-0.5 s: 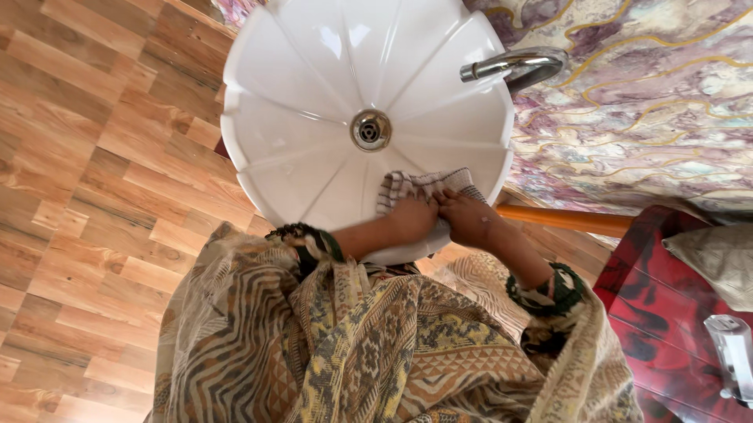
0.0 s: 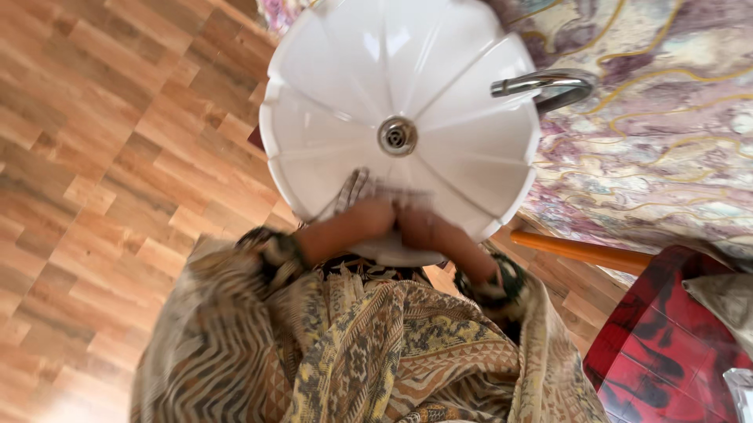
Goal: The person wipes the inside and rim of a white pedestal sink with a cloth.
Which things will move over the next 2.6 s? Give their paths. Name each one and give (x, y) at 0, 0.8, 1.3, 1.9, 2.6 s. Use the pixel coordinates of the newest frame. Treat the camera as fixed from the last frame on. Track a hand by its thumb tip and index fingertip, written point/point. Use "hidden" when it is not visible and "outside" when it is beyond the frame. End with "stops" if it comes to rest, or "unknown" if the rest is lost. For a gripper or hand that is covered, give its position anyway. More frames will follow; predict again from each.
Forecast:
white checked cloth: (382, 202) (342, 176) (339, 143) (376, 65) (436, 50)
left hand: (388, 223)/(385, 219) (333, 216)/(338, 204) (345, 183)/(343, 152) (367, 100)/(376, 69) (420, 85)/(438, 53)
right hand: (399, 231)/(391, 214) (372, 223)/(355, 210) (356, 189)/(342, 163) (381, 109)/(386, 72) (441, 89)/(448, 53)

